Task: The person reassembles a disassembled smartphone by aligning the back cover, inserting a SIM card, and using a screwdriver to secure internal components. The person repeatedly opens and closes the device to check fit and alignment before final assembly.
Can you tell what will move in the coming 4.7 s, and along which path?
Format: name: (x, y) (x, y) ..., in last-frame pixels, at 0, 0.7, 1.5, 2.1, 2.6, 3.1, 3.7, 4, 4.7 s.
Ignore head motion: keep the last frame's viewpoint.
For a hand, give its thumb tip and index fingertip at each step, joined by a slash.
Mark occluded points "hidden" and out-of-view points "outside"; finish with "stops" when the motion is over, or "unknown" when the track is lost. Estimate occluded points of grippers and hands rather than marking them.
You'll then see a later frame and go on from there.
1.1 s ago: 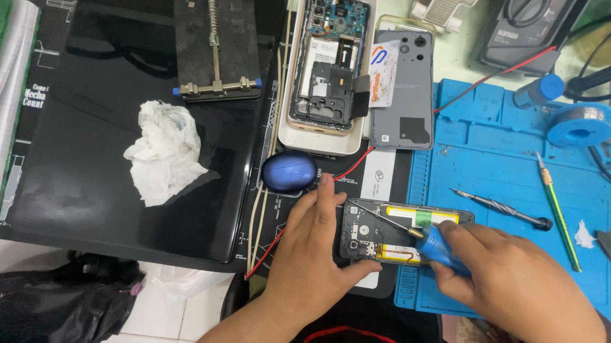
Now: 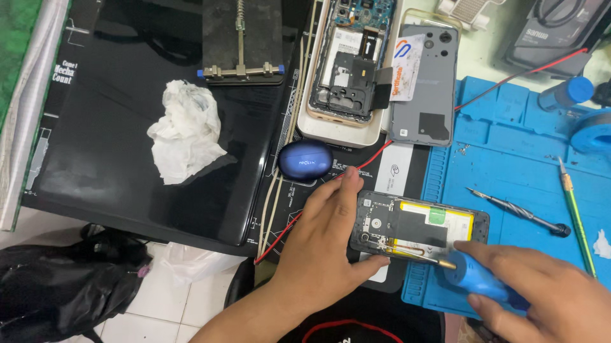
blue electric screwdriver: (472, 274) (481, 292) (465, 288) (471, 295) (463, 295) (455, 295) (449, 295) (482, 306) (526, 312)
left hand: (383, 265)/(349, 169) (388, 272)/(357, 174) (394, 269)/(357, 171) (390, 266)/(363, 173) (377, 260)/(370, 180) (375, 258)/(366, 178) (373, 258)/(366, 180) (382, 257)/(367, 174) (394, 250)/(396, 190)
right hand: (475, 300)/(465, 244) (485, 320)/(483, 269) (463, 309)/(466, 265) (473, 314)/(471, 271) (466, 314)/(462, 270) (458, 319)/(456, 273) (452, 318)/(454, 273) (480, 323)/(481, 279) (509, 331)/(519, 289)

